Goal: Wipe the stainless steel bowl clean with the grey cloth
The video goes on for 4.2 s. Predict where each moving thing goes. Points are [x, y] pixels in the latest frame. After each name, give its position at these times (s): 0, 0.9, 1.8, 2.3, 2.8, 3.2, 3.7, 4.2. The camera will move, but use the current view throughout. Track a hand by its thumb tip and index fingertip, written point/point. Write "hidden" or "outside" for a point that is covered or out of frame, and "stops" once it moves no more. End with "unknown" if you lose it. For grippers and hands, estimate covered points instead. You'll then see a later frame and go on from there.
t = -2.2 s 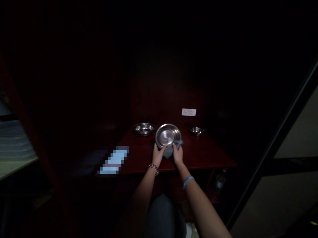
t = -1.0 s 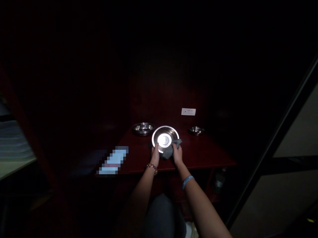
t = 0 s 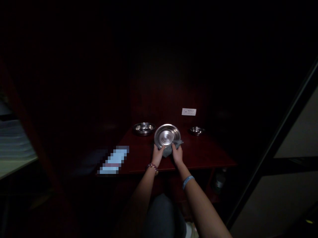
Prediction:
left hand: [165, 145]/[160, 139] [157, 141]/[157, 138] [163, 145]/[161, 140] stops

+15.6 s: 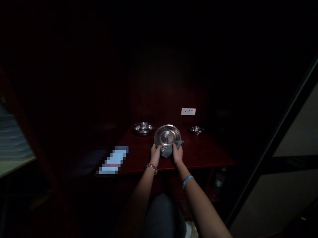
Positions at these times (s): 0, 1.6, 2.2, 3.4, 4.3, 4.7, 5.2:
grey cloth: [170, 149] [177, 141] [171, 142] [169, 141] [167, 144] [168, 143] [172, 142]
right hand: [174, 144]/[174, 143] [179, 141]/[178, 140] [173, 145]/[173, 139] [163, 148]/[161, 141] [165, 149]/[162, 147] [167, 148]/[165, 147] [168, 147]/[170, 139]

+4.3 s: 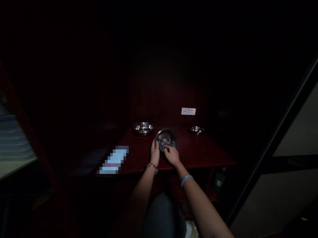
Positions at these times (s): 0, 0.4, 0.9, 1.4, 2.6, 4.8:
grey cloth: [167, 143] [168, 143] [172, 141] [174, 140] [173, 141] [171, 143]
right hand: [165, 149]/[162, 147] [167, 147]/[165, 147] [169, 147]/[171, 139] [166, 146]/[169, 136] [166, 147]/[170, 139] [171, 143]/[175, 142]

